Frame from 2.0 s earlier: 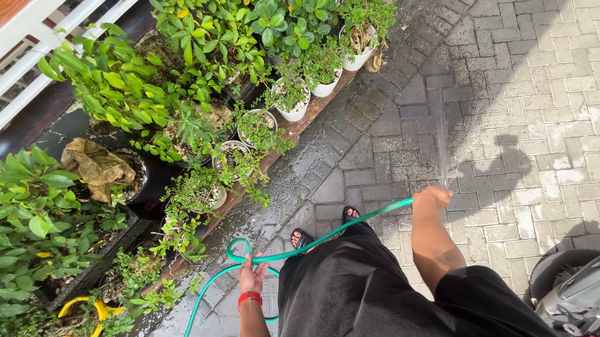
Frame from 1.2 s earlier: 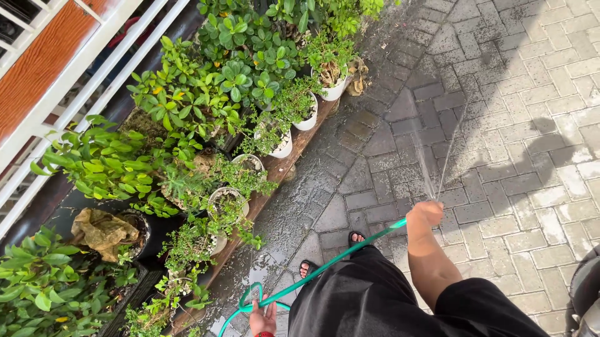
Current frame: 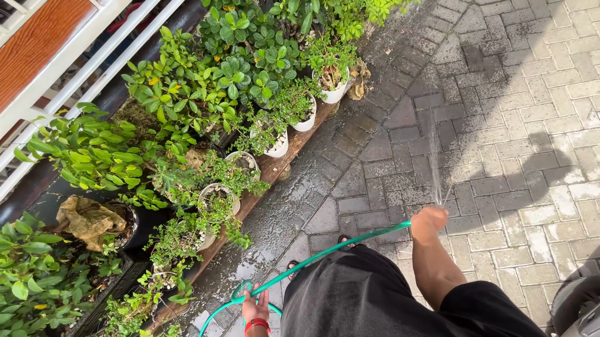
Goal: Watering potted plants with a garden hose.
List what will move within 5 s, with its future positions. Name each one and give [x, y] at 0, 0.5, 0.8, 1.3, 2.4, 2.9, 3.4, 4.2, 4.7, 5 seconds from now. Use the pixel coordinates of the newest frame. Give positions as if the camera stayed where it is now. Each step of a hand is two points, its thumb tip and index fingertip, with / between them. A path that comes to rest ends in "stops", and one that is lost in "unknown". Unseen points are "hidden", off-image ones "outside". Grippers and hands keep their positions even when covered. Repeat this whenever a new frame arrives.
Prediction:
green garden hose: [323, 255] [327, 267] [324, 277] [322, 273] [313, 277] [310, 277] [339, 271] [349, 271] [331, 277] [329, 277]
left hand: [243, 291]/[251, 287] [242, 295]/[250, 292] [240, 298]/[247, 294] [240, 297]/[246, 294] [235, 291]/[241, 288] [230, 292]/[235, 290] [222, 294]/[231, 293] [227, 292]/[234, 292] [228, 298]/[234, 300] [228, 300]/[230, 299]
right hand: [459, 208]/[456, 207] [441, 240]/[439, 241] [440, 243]/[438, 245] [441, 249]/[446, 250] [456, 253]/[449, 253] [418, 252]/[426, 255] [430, 250]/[422, 249] [429, 259]/[420, 259] [433, 258]/[422, 255] [429, 255]/[417, 250]

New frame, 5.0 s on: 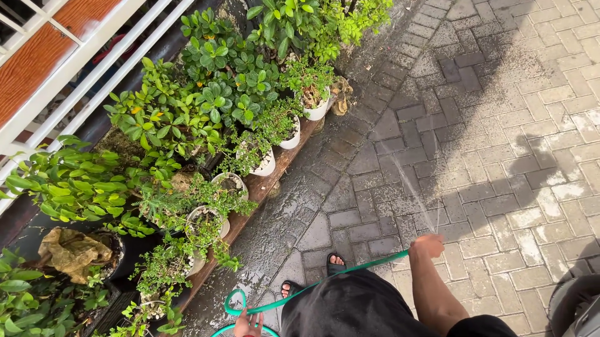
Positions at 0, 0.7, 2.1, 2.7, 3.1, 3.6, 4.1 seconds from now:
green garden hose: [342, 271] [323, 276] [316, 267] [328, 260] [327, 262] stops
left hand: [244, 304]/[246, 303] [245, 300]/[248, 300] [235, 282]/[242, 282] [241, 283]/[246, 281] [241, 280]/[245, 280] [240, 284]/[243, 283] [240, 290]/[244, 288]
right hand: [440, 239]/[427, 236] [438, 233]/[430, 236] [444, 238]/[432, 237] [454, 235]/[438, 233] [453, 238]/[438, 239] [451, 245]/[435, 246] [448, 244]/[432, 246]

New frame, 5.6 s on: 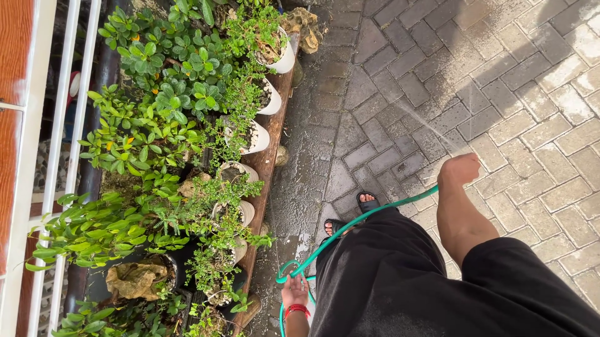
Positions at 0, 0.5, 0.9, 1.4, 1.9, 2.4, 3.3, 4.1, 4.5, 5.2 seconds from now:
green garden hose: [349, 226] [350, 227] [346, 236] [367, 247] [363, 231] [365, 229] [353, 230] [342, 243] [348, 239] [356, 226]
left hand: [286, 274]/[290, 271] [282, 277]/[287, 273] [285, 281]/[289, 280] [326, 273]/[321, 274] [321, 266]/[317, 265] [310, 259]/[309, 257] [312, 267]/[314, 267] [316, 271]/[317, 271] stops
right hand: [478, 159]/[461, 162] [473, 162]/[458, 168] [400, 137]/[400, 145] [324, 156]/[332, 157] [344, 93]/[348, 94] [374, 57]/[382, 58] [344, 80]/[358, 92] [308, 127]/[313, 117] [317, 105]/[337, 105] [385, 80]/[391, 80]

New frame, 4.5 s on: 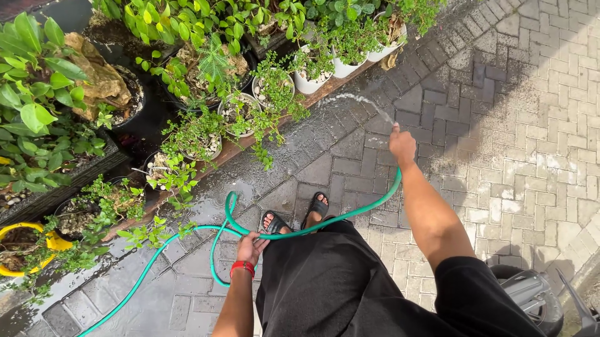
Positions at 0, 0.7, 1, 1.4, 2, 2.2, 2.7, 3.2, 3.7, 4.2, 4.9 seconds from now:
green garden hose: [319, 227] [330, 223] [330, 225] [328, 223] [331, 223] [331, 224] [332, 223] [333, 223] [331, 225] [330, 224] [325, 220]
right hand: [396, 125]/[399, 138] [438, 155]/[437, 158] [435, 148]/[432, 156] [437, 141]/[431, 152] [444, 139]/[436, 149] [445, 140]/[438, 147] [442, 139]/[438, 145] [444, 131]/[437, 142] [433, 115]/[429, 128] [427, 112]/[425, 126] [417, 115]/[413, 127]

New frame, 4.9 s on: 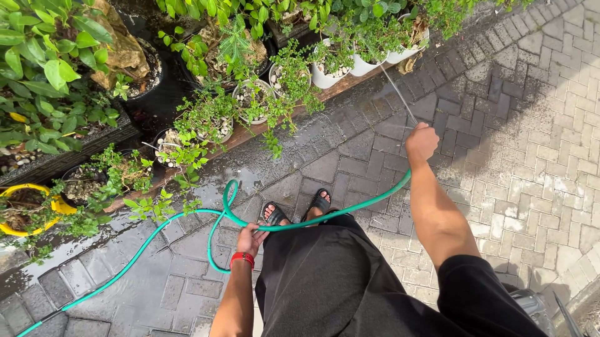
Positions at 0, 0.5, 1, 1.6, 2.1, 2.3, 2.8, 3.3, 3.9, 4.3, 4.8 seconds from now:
green garden hose: [324, 217] [326, 217] [330, 218] [332, 216] [332, 216] [332, 216] [334, 214] [335, 212] [339, 207] [344, 202] [349, 193]
left hand: [255, 224]/[255, 224] [257, 223]/[257, 223] [264, 220]/[265, 222] [267, 221]/[267, 220] [266, 221]/[267, 220] [267, 221]/[267, 221] [266, 221]/[267, 221] [264, 221]/[264, 221] [268, 224]/[268, 225] [278, 225]/[278, 226] [284, 224]/[278, 225]
right hand: [425, 123]/[420, 135] [428, 119]/[423, 131] [428, 99]/[424, 112] [432, 90]/[429, 103] [436, 86]/[433, 99] [437, 83]/[434, 96] [433, 81]/[430, 92] [437, 80]/[433, 92] [408, 67]/[405, 82] [388, 59]/[386, 72] [388, 40]/[386, 55]

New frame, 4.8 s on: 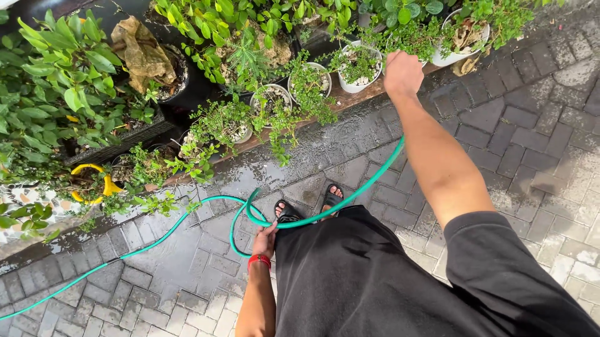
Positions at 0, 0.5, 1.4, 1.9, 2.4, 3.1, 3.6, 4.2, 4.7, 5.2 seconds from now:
green garden hose: [333, 210] [307, 205] [272, 209] [292, 208] [307, 206] [297, 205] [297, 209] [287, 191] [311, 212] [357, 223]
left hand: [274, 224]/[271, 222] [246, 211]/[239, 213] [210, 199]/[204, 203] [224, 202]/[217, 206] [239, 198]/[231, 203] [240, 186]/[236, 188] [269, 185]/[262, 173] [314, 225]/[319, 203] [323, 217]/[326, 208] [280, 223]/[281, 220]
right hand: [396, 50]/[397, 65] [386, 53]/[390, 68] [371, 56]/[377, 71] [374, 58]/[379, 73] [384, 54]/[388, 70] [389, 72]/[393, 87] [371, 117]/[375, 132] [362, 148]/[358, 159] [400, 158]/[387, 166] [533, 168]/[517, 173]

